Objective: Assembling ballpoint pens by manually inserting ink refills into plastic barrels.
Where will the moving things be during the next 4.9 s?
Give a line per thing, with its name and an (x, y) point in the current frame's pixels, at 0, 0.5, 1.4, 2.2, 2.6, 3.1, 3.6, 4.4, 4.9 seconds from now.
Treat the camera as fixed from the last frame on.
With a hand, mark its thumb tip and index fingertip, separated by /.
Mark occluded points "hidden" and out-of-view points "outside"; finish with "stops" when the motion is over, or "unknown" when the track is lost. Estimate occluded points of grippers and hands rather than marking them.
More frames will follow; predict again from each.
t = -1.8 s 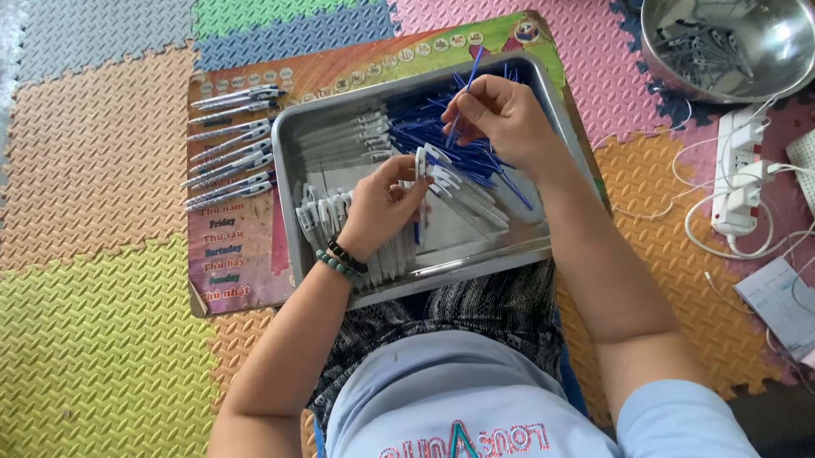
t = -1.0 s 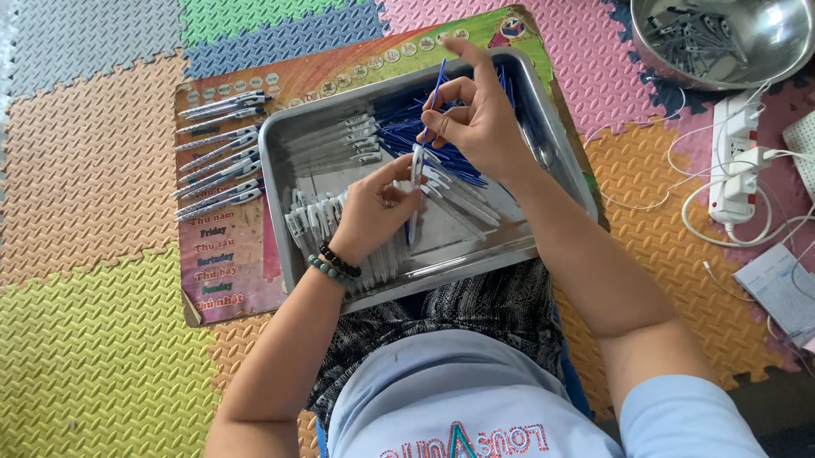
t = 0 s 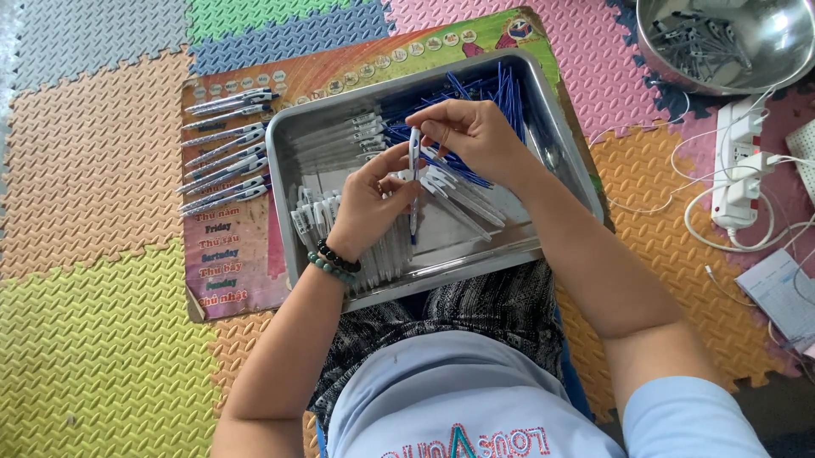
clear pen barrel with white clip: (414, 181) (402, 181) (414, 196) (411, 196) (412, 194) (410, 191) (409, 192) (389, 183) (235, 185)
blue ink refill: (414, 191) (405, 190) (414, 206) (411, 208) (411, 207) (411, 203) (410, 203) hidden hidden
short blue pen plunger: hidden hidden (422, 122) (423, 131) (420, 134) (418, 139) (417, 143) hidden hidden
left hand: (419, 185)/(411, 140) (400, 187)/(382, 123) (418, 179)/(417, 155) (419, 180)/(419, 162) (422, 194)/(418, 150) (420, 190)/(418, 158) (420, 195)/(417, 156) (401, 182)/(397, 145) (228, 190)/(246, 174)
right hand: (424, 127)/(411, 121) (446, 141)/(443, 143) (422, 131)/(416, 103) (416, 131)/(421, 114) (418, 136)/(415, 119) (421, 135)/(412, 132) (416, 141)/(416, 141) (418, 139)/(413, 127) (448, 132)/(446, 127)

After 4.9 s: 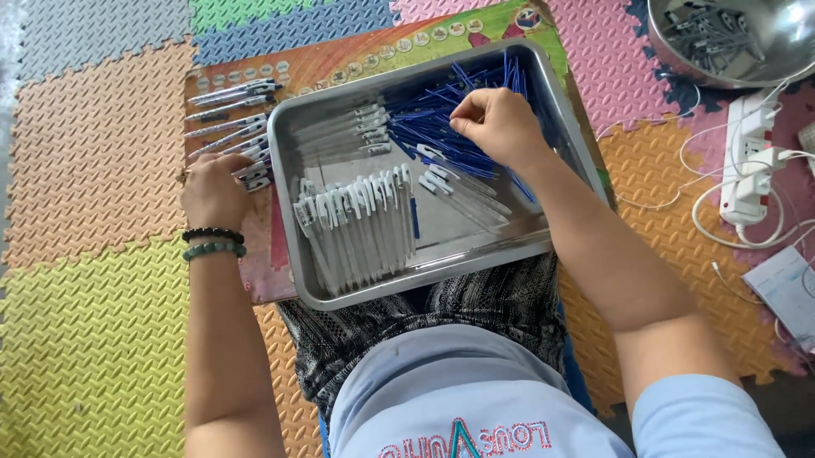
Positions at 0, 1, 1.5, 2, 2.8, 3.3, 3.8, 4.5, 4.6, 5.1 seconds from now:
clear pen barrel with white clip: hidden (458, 200) (439, 164) (424, 172) (417, 172) (418, 166) (419, 169) (418, 160) (419, 162) (426, 175)
blue ink refill: hidden hidden hidden hidden (519, 183) (519, 183) (508, 184) (461, 140) (453, 119) (459, 68)
left hand: (233, 179)/(251, 163) (421, 194)/(427, 183) (416, 148)/(417, 133) (427, 149)/(438, 134) (422, 144)/(423, 130) (424, 151)/(421, 126) (427, 154)/(422, 127) (421, 146)/(421, 122) (422, 150)/(426, 127) (432, 162)/(442, 140)
right hand: (455, 123)/(452, 118) (456, 122)/(454, 114) (443, 92)/(439, 79) (423, 113)/(429, 101) (434, 106)/(432, 103) (502, 164)/(496, 151) (500, 174)/(490, 163) (454, 140)/(435, 104) (441, 119)/(434, 101) (446, 89)/(442, 73)

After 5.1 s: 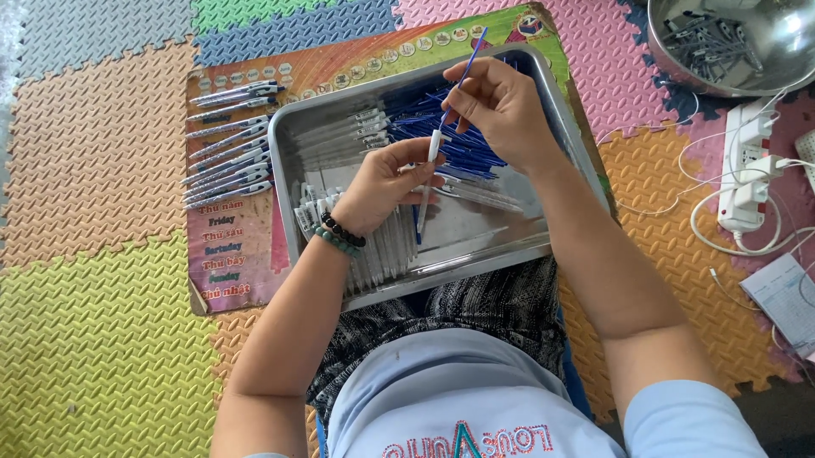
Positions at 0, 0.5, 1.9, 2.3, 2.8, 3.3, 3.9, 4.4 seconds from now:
blue ink refill: (463, 75) (445, 112) (417, 190) (417, 191) (417, 191) (423, 193) stops
left hand: (434, 167)/(443, 146) (435, 168)/(447, 146) (425, 156)/(426, 132) (426, 155)/(425, 132) (426, 160)/(431, 138) (434, 166)/(444, 146) stops
right hand: (449, 95)/(445, 79) (441, 109)/(438, 62) (456, 152)/(453, 139) (458, 143)/(462, 146) (459, 92)/(461, 98) (452, 93)/(446, 99) (455, 97)/(439, 78) (447, 105)/(443, 100)

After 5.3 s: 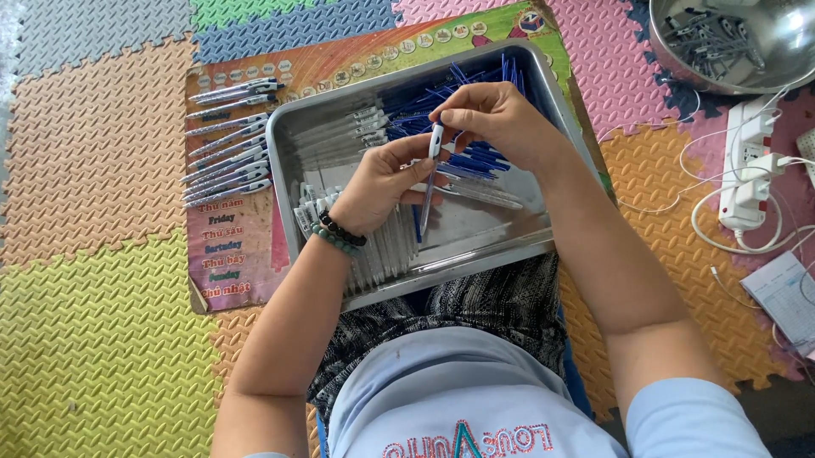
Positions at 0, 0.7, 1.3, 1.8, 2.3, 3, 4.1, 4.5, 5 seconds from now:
clear pen barrel with white clip: (429, 176) (430, 181) (429, 186) (430, 186) (430, 191) (431, 194) (432, 184) stops
left hand: (433, 163)/(445, 139) (433, 165)/(448, 145) (438, 170)/(443, 144) (433, 167)/(445, 146) (436, 170)/(448, 151) (440, 177)/(452, 153) (436, 191)/(445, 146) stops
right hand: (442, 115)/(432, 122) (444, 122)/(432, 128) (440, 132)/(438, 136) (443, 130)/(436, 130) (446, 137)/(437, 135) (451, 145)/(448, 136) (446, 130)/(442, 127) stops

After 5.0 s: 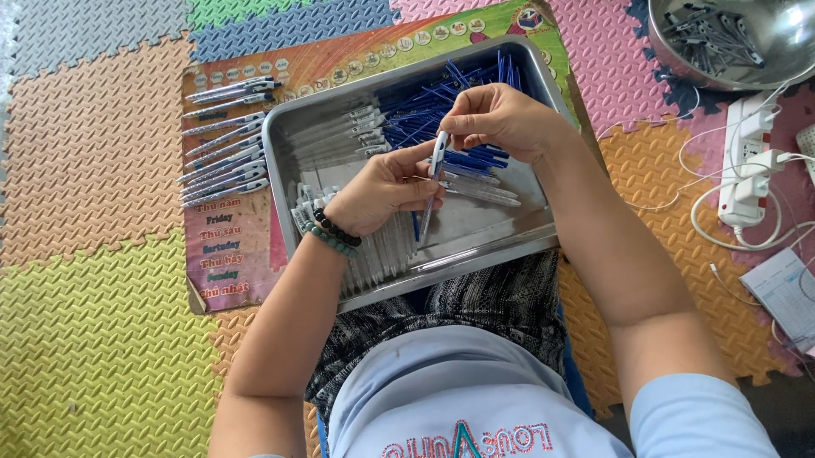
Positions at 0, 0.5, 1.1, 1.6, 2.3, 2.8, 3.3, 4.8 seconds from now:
clear pen barrel with white clip: (430, 184) (430, 183) (433, 186) (435, 190) (431, 177) (433, 185) (433, 186) (233, 164)
left hand: (438, 189)/(442, 139) (434, 187)/(449, 143) (437, 190)/(452, 145) (442, 197)/(449, 148) (433, 185)/(450, 144) (437, 190)/(452, 149) (437, 191)/(453, 152) (211, 181)/(241, 158)

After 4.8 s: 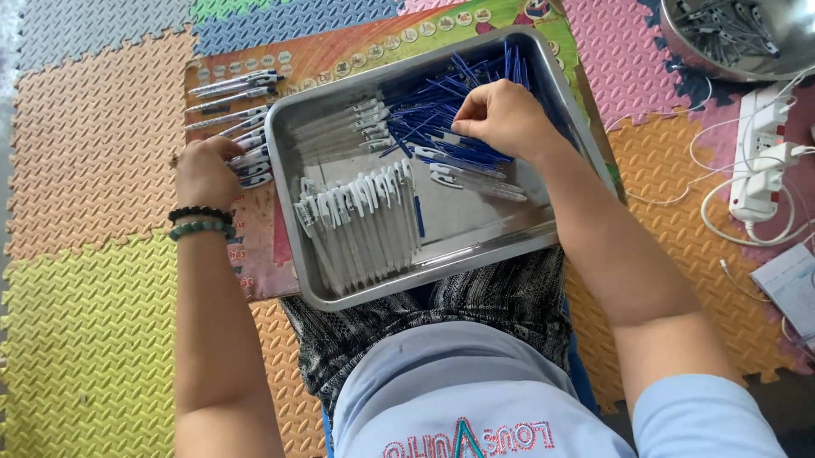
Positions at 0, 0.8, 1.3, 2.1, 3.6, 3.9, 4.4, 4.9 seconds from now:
clear pen barrel with white clip: hidden hidden (420, 205) (425, 203) (418, 158) (418, 160) (411, 153) (411, 157)
left hand: (214, 177)/(244, 154) (426, 209)/(417, 199) (434, 217)/(418, 202) (425, 204)/(432, 184) (423, 158)/(427, 147) (424, 160)/(430, 149) (418, 153)/(419, 137) (418, 157)/(414, 139)
right hand: (452, 129)/(457, 129) (452, 121)/(446, 118) (502, 105)/(522, 101) (462, 83)/(445, 75) (433, 90)/(429, 92) (436, 95)/(431, 96) (437, 104)/(434, 99) (453, 125)/(453, 128)

